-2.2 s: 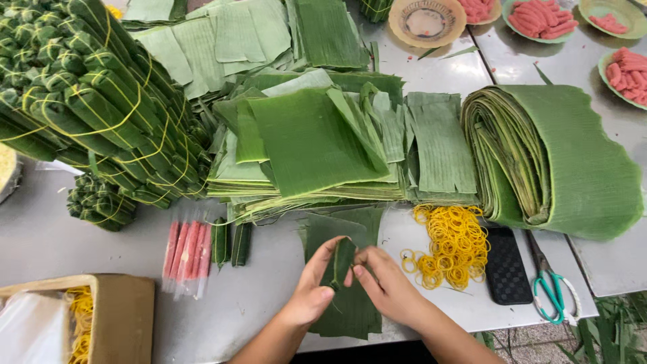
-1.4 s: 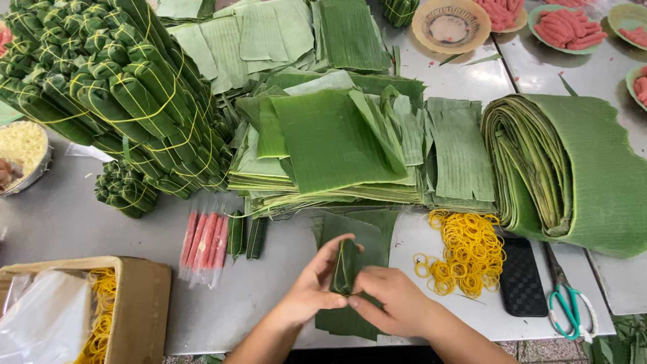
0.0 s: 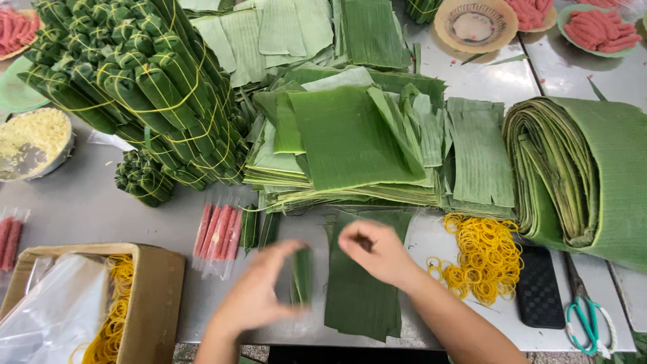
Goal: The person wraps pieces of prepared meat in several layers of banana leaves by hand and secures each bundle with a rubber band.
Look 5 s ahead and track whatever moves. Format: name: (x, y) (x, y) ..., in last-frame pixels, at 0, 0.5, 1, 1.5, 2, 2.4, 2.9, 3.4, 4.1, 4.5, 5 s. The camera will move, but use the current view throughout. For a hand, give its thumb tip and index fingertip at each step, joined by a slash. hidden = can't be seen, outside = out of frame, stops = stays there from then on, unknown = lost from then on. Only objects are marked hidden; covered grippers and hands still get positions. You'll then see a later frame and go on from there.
small banana leaf parcel: (300, 276) (276, 232) stops
glossy banana leaf piece: (349, 140) (338, 147) (316, 220) (87, 300) (356, 251) (357, 304) (358, 322) (368, 259) stops
broad green banana leaf sheets: (396, 129) (394, 147) (358, 184) (414, 88) (375, 122) stops
pink meat stick in plastic: (235, 236) (235, 236) (235, 236) (235, 236) (235, 236) (235, 236) (235, 236) (235, 236) (237, 229) (355, 271) (366, 276)
left hand: (304, 313)/(298, 243) (287, 234)/(295, 228) (315, 231)/(327, 218) (52, 295)/(53, 279) (342, 286)/(363, 278) (360, 271)/(369, 270) (358, 324)/(350, 314) (346, 315)/(343, 296) (225, 214)/(219, 205) (341, 271)/(339, 265) (348, 276)/(339, 278)
right hand: (344, 241)/(344, 241) (360, 204)/(359, 198) (392, 239)/(372, 219) (438, 138)/(439, 97) (361, 237)/(350, 220) (371, 328)/(362, 291) (371, 301)/(361, 292) (366, 294)/(352, 277) (359, 301)/(352, 278) (383, 283)/(371, 280) (385, 278)/(393, 283)

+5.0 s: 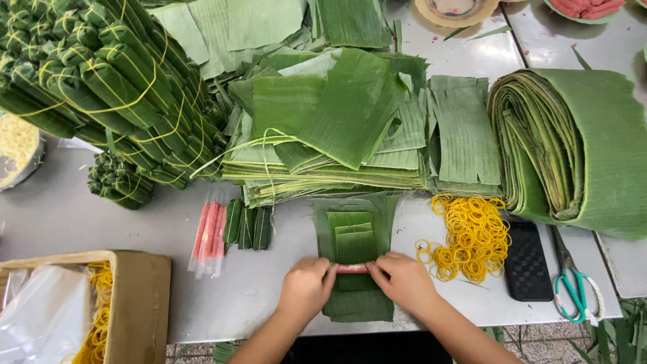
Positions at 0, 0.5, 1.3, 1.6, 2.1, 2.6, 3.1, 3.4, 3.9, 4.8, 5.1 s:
glossy banana leaf piece: (354, 248) (353, 239) (350, 231) (350, 250) (349, 249) hidden hidden hidden hidden hidden hidden
dark banana leaf wrapper: (356, 288) (356, 288) (362, 277) (359, 280) (359, 276) (359, 256) (355, 243) (348, 229) (350, 248) (351, 272) (360, 297)
left hand: (335, 268)/(325, 271) (353, 270)/(351, 259) (331, 309)/(345, 294) (329, 305)/(340, 291) (346, 288)/(354, 276) (356, 273)/(354, 258) (351, 259)/(347, 246) (346, 239)/(341, 223) (355, 254)/(352, 229) (362, 301)/(350, 240) (352, 300)/(376, 261)
right hand: (371, 269)/(380, 272) (366, 271)/(362, 256) (371, 258)/(360, 238) (372, 279)/(362, 261) (374, 292)/(365, 260) (370, 276)/(364, 256) (363, 261)/(359, 244) (360, 241)/(354, 225) (365, 244)/(354, 219) (364, 295)/(354, 255) (356, 308)/(353, 287)

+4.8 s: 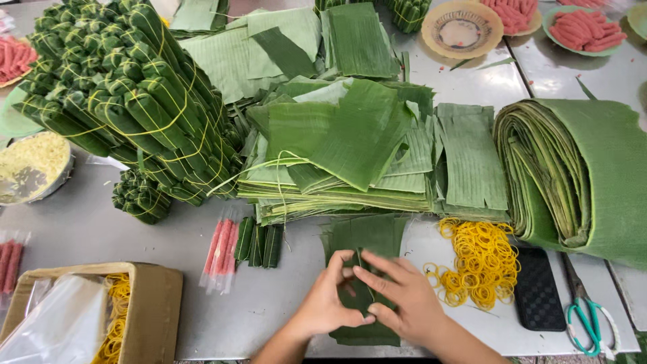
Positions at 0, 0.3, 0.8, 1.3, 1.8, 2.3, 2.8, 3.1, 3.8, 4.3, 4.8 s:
dark banana leaf wrapper: (358, 288) (366, 313) (372, 298) (381, 305) (364, 293) (368, 299) (372, 292) (369, 301) (306, 243) (356, 276) (337, 311)
yellow rubber band: hidden hidden hidden hidden hidden hidden (380, 281) (380, 270) (340, 268) (358, 279) (335, 311)
left hand: (369, 318)/(357, 256) (359, 316)/(383, 278) (380, 321)/(374, 275) (377, 345)/(387, 283) (375, 325)/(358, 258) (373, 331)/(362, 258) (378, 330)/(375, 258) (375, 340)/(368, 263) (323, 268)/(298, 228) (367, 307)/(341, 240) (326, 345)/(332, 274)
right hand: (370, 312)/(361, 271) (363, 325)/(360, 303) (377, 306)/(375, 284) (392, 291)/(390, 290) (487, 254)/(506, 248) (477, 231)/(481, 228) (404, 282)/(404, 277) (391, 269)/(387, 281) (400, 316)/(371, 320) (370, 305)/(354, 281) (355, 282)/(340, 281)

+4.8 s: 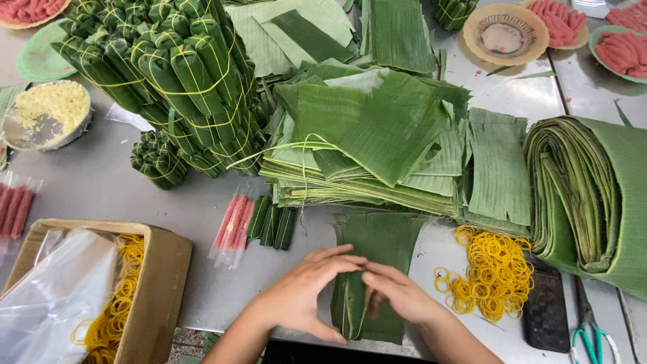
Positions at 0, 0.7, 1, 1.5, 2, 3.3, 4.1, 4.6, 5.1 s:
broad green banana leaf sheets: (389, 127) (389, 127) (398, 125) (396, 123) (366, 213) (336, 209) (349, 228) (319, 239) (362, 246)
dark banana leaf wrapper: (351, 303) (328, 302) (269, 235) (274, 231) stops
long banana leaf strip: hidden hidden hidden hidden hidden hidden (401, 267) (400, 152) (411, 152)
left hand: (341, 336)/(356, 266) (339, 337)/(332, 258) (279, 264)/(264, 215) (326, 250)/(336, 233) (350, 238)/(356, 219) (346, 233)/(349, 216) (378, 256)/(376, 238) (337, 252)/(337, 239) (361, 275)/(363, 253)
right hand: (370, 277)/(354, 273) (348, 247)/(348, 269) (378, 175)/(395, 154) (398, 174)/(401, 173) (387, 271)/(381, 256) (384, 248)/(375, 258) (409, 272)/(408, 233) (403, 199)/(413, 185) (373, 256)/(366, 239)

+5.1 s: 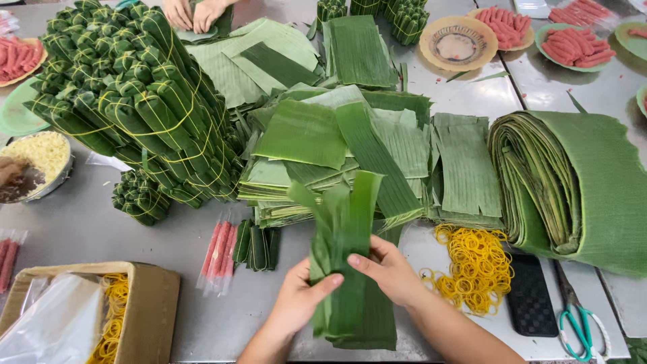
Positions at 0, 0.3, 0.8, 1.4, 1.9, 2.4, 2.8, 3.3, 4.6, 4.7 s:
broad green banana leaf sheets: (344, 253) (359, 289) (350, 311) (354, 312) (378, 262) (355, 261) (359, 259) (362, 263) (366, 243) (361, 242)
pink meat stick in plastic: (228, 252) (228, 252) (228, 252) (228, 252) (228, 252) (229, 242) (260, 231) (358, 281) hidden hidden
left hand: (343, 280)/(344, 259) (354, 307)/(362, 296) (335, 272)/(356, 275) (358, 299)/(346, 304) (271, 293)/(274, 289) (221, 241)/(215, 238) (262, 252)/(257, 239) (335, 273)/(341, 284) (364, 265)/(365, 254) (359, 284)/(362, 274)
right hand: (354, 261)/(346, 246) (370, 255)/(362, 242) (363, 347)/(338, 318) (355, 288)/(349, 279) (403, 253)/(403, 247) (356, 299)/(342, 286) (352, 303)/(348, 277) (381, 284)/(386, 301) (380, 270)/(378, 259) (383, 271)/(378, 255)

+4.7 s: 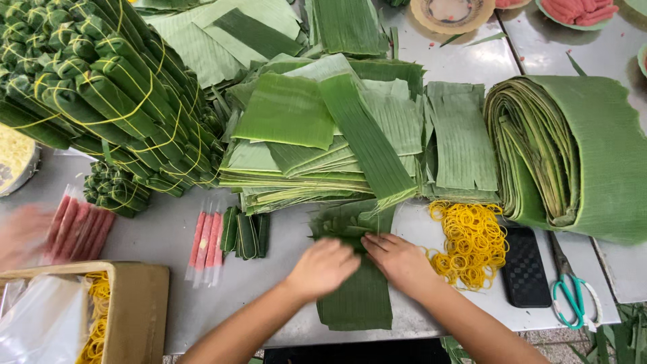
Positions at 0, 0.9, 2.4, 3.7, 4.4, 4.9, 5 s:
broad green banana leaf sheets: (349, 230) (346, 265) hidden hidden hidden hidden hidden
dark banana leaf wrapper: (355, 288) (355, 298) (353, 239) (352, 290) (353, 304) (365, 306) (363, 311)
left hand: (348, 274)/(351, 263) (335, 334)/(344, 312) (348, 247)/(346, 233) (353, 289)/(359, 274) (360, 311)/(358, 256) (350, 294)/(384, 306) (359, 310)/(372, 274)
right hand: (372, 259)/(367, 243) (377, 315)/(362, 276) (364, 254)/(359, 237) (363, 331)/(348, 279) (360, 329)/(345, 288) (355, 310)/(355, 287) (360, 316)/(359, 280)

